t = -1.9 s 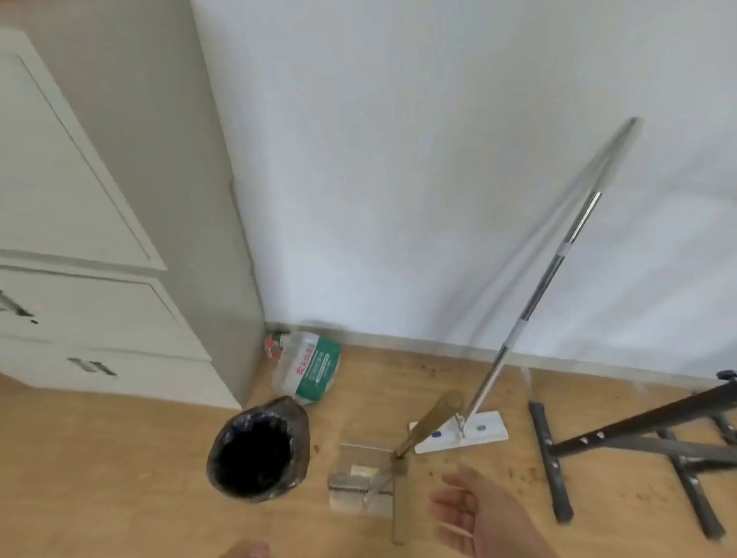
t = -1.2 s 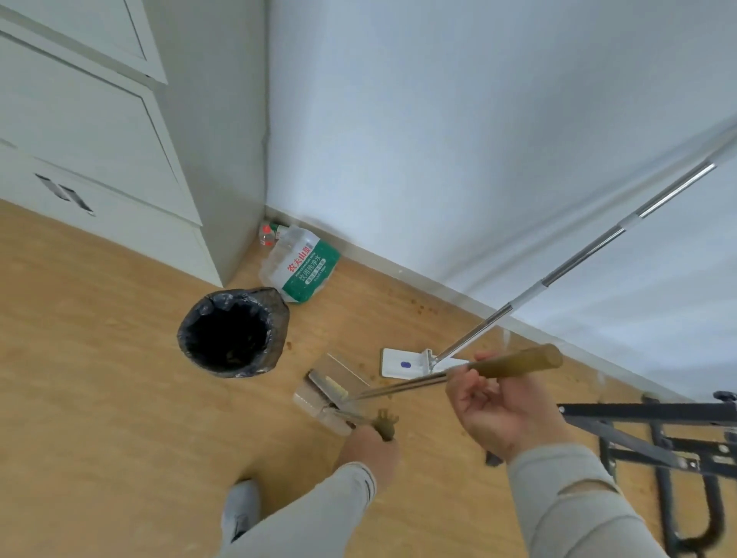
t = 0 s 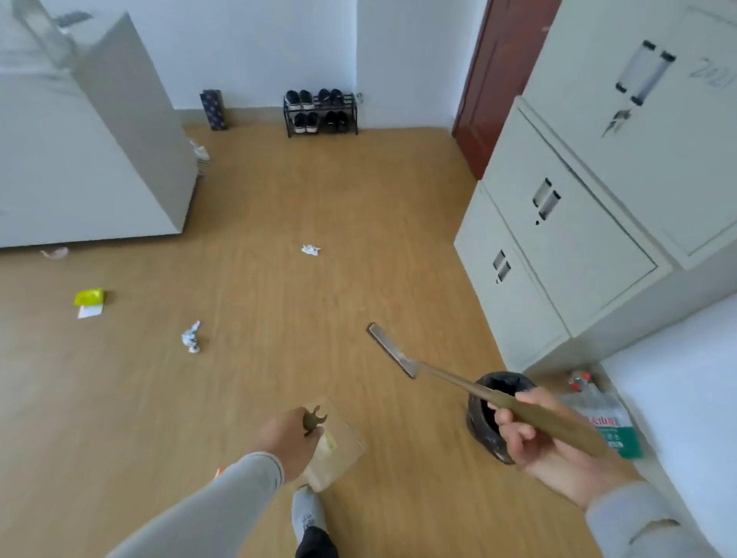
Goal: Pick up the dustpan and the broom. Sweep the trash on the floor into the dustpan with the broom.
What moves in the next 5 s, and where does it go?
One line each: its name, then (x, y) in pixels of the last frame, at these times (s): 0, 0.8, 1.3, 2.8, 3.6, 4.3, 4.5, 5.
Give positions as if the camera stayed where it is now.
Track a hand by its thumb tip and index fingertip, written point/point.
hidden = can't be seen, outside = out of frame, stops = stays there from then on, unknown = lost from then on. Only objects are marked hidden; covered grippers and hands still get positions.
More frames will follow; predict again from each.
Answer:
long-handled broom: (466, 384) (367, 269) (370, 194) (316, 175) (357, 163) (343, 168) (336, 170) (362, 109)
clear plastic dustpan: (330, 449) (265, 291) (290, 189) (267, 169) (289, 157) (294, 156) (294, 156) (308, 115)
small crumpled white tissue: (310, 250) (310, 250) (310, 250) (293, 267) (305, 272) (315, 276) (314, 276) (311, 242)
left hand: (317, 428)/(311, 436) (242, 270)/(239, 276) (257, 178)/(254, 182) (257, 169)/(253, 175) (284, 157)/(283, 162) (287, 155)/(284, 161) (287, 156)/(285, 163) (296, 108)/(294, 111)
right hand: (502, 400)/(493, 408) (378, 283)/(386, 288) (388, 202)/(391, 201) (326, 144)/(323, 153) (358, 148)/(357, 157) (348, 147)/(347, 155) (348, 143)/(347, 152) (373, 92)/(373, 91)

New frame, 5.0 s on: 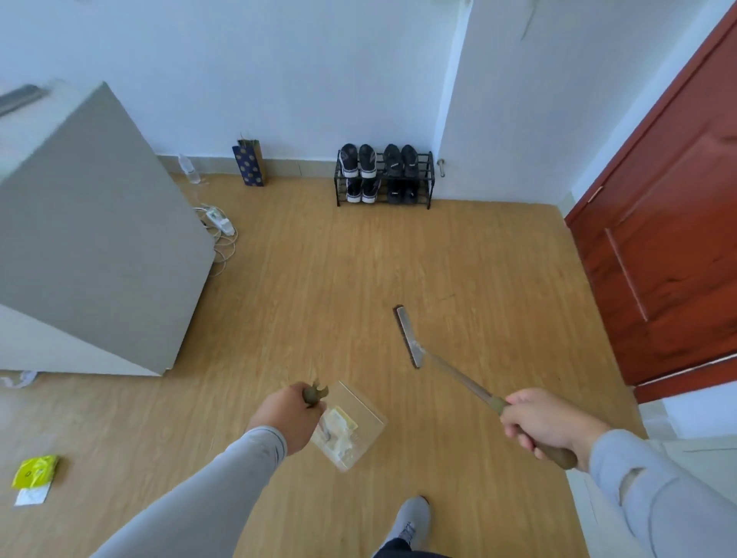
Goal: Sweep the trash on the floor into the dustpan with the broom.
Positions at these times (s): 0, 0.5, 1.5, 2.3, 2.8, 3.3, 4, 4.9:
long-handled broom: (466, 381) (525, 319) (538, 214) (560, 185) (556, 199) (567, 177) (538, 161) (514, 176)
clear plastic dustpan: (344, 426) (399, 313) (447, 205) (497, 180) (514, 179) (515, 176) (487, 173) (451, 191)
small crumpled white tissue: (340, 442) (408, 325) (449, 196) (501, 178) hidden hidden (492, 164) (454, 186)
left hand: (320, 400)/(315, 405) (366, 299)/(366, 304) (430, 199)/(428, 202) (485, 180)/(478, 182) (509, 174)/(504, 177) (509, 171)/(504, 175) (481, 176)/(474, 179) (444, 190)/(437, 194)
right hand: (512, 428)/(511, 432) (554, 356)/(559, 361) (565, 230)/(565, 232) (577, 194)/(568, 201) (581, 208)/(569, 216) (591, 185)/(582, 192) (569, 162)/(560, 165) (565, 162)/(547, 167)

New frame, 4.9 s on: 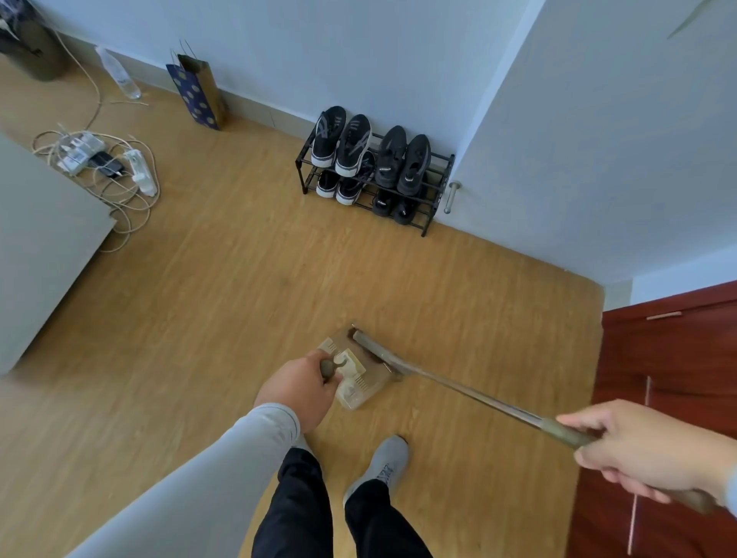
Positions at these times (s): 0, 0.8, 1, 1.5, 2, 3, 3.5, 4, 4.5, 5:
long-handled broom: (484, 398) (488, 378) (467, 355) (399, 373) (290, 275) (243, 254) (232, 277) (245, 223) (247, 258) (204, 258)
clear plastic dustpan: (355, 368) (345, 375) (325, 376) (284, 361) (151, 322) (148, 274) (156, 275) (148, 267) (151, 278) (9, 338)
small crumpled white tissue: (347, 385) (341, 396) (322, 396) (280, 380) (142, 343) (141, 291) (148, 291) (144, 285) (143, 297) (0, 367)
left hand: (338, 368)/(329, 361) (320, 379)/(314, 366) (294, 382)/(288, 374) (267, 372)/(264, 361) (123, 322)/(127, 323) (121, 269)/(122, 272) (124, 269)/(123, 272) (121, 271)/(121, 273) (120, 274)/(120, 277) outside
right hand: (592, 467)/(557, 415) (573, 439)/(549, 396) (510, 414)/(494, 389) (475, 439)/(464, 397) (318, 342)/(336, 314) (285, 268)/(297, 252) (270, 293)/(274, 282) (267, 261)/(265, 262) (296, 269)/(304, 254) (238, 285)/(260, 268)

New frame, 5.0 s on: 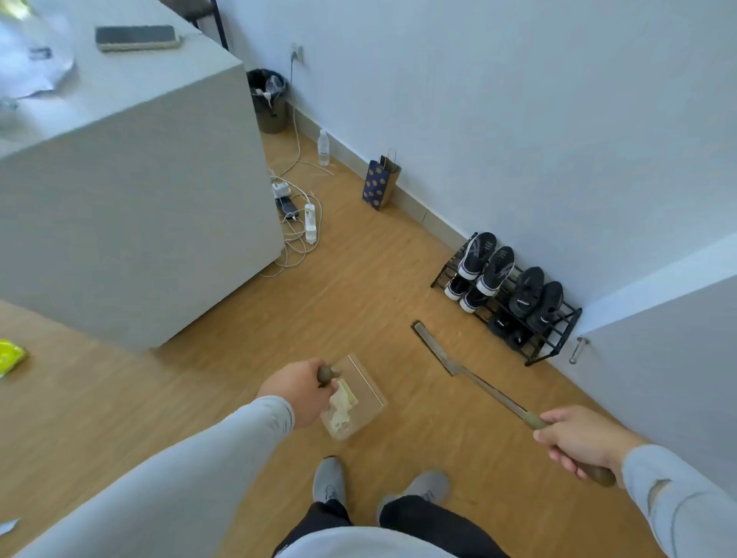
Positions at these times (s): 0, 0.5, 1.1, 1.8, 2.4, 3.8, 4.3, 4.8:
long-handled broom: (493, 391) (496, 460) outside outside outside outside outside outside
clear plastic dustpan: (349, 398) (346, 481) outside outside outside outside outside outside
small crumpled white tissue: (340, 419) (349, 504) outside outside outside outside outside outside
left hand: (332, 378)/(326, 377) (293, 489)/(284, 493) outside outside outside outside outside outside
right hand: (544, 438)/(537, 419) (543, 508)/(529, 482) outside outside outside outside outside outside

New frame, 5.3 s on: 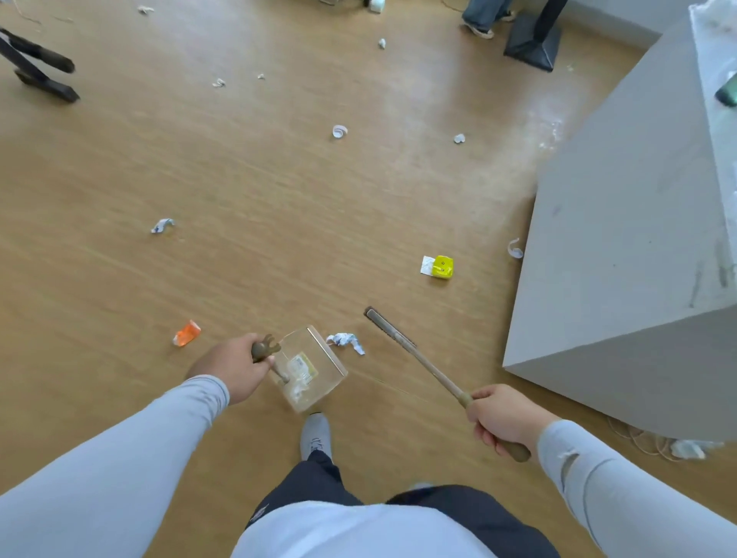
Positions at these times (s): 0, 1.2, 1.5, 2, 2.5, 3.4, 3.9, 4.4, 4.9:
long-handled broom: (438, 374) (381, 320) (430, 283) (522, 240) (533, 202) (521, 200) (526, 185) (538, 152) (558, 155)
clear plastic dustpan: (306, 368) (288, 340) (312, 305) (408, 227) (443, 193) (441, 190) (439, 178) (453, 147) (479, 150)
twisted white-blue paper: (347, 342) (278, 343) (302, 305) (401, 226) (438, 191) (436, 186) (433, 173) (448, 143) (474, 146)
yellow packet with white flap: (439, 267) (439, 267) (439, 267) (439, 267) (439, 267) (441, 197) (440, 184) (453, 153) (480, 156)
left hand: (271, 355)/(268, 347) (262, 336)/(259, 329) (289, 294)/(286, 290) (384, 217)/(377, 213) (431, 186)/(424, 182) (429, 180)/(422, 178) (428, 171)/(424, 171) (443, 142)/(440, 144) (466, 145)/(461, 146)
right hand: (479, 418)/(466, 418) (427, 353)/(421, 342) (471, 321)/(465, 313) (542, 270)/(534, 272) (559, 225)/(549, 228) (567, 217)/(558, 217) (559, 201)/(554, 202) (555, 174)/(544, 171) (570, 172)/(563, 172)

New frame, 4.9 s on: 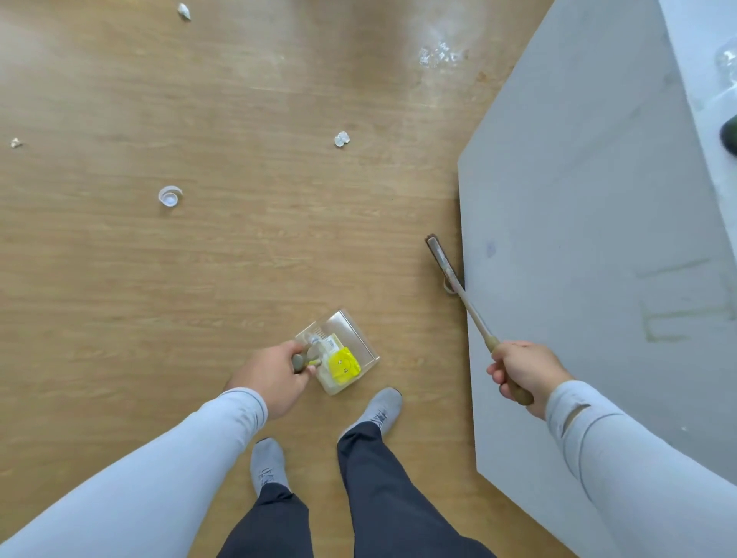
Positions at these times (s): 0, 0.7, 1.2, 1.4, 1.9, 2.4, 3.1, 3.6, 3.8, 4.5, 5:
long-handled broom: (474, 316) (470, 317) (447, 342) (452, 341) (460, 286) (424, 190) (389, 43) (377, 4) (361, 22) (351, 26) (344, 21)
clear plastic dustpan: (337, 351) (335, 344) (325, 345) (327, 344) (329, 316) (280, 217) (263, 92) (285, 80) (279, 83) (273, 80) (262, 68)
twisted white-blue paper: (328, 345) (325, 340) (316, 341) (317, 343) (314, 315) (263, 219) (251, 97) (275, 85) (270, 87) hidden hidden
yellow packet with white flap: (343, 365) (340, 359) (331, 359) (332, 358) (338, 330) (288, 232) (273, 103) (297, 86) (290, 88) (282, 87) (275, 74)
white plastic cap with curled strip: (450, 286) (410, 297) (322, 320) (319, 325) (318, 295) (262, 197) (245, 80) (271, 71) (266, 74) (257, 72) (246, 57)
small white paper wad: (342, 139) (342, 139) (342, 139) (342, 139) (342, 139) (342, 139) (342, 139) (342, 139) (342, 139) (274, 77) (265, 63)
left hand: (311, 364)/(307, 350) (311, 360)/(307, 343) (311, 360)/(309, 341) (310, 356)/(308, 339) (285, 327)/(281, 314) (232, 211)/(226, 203) (238, 97)/(234, 100) (266, 88)/(256, 95) (255, 88)/(245, 97) (255, 83)/(246, 90) (228, 73)/(216, 83)
right hand: (502, 361)/(490, 358) (513, 365)/(501, 358) (518, 392)/(505, 379) (512, 382)/(500, 372) (514, 331)/(503, 329) (474, 226)/(464, 229) (428, 58)/(422, 69) (398, 11)/(400, 24) (386, 29)/(386, 39) (400, 13)/(394, 20) (393, 5)/(396, 26)

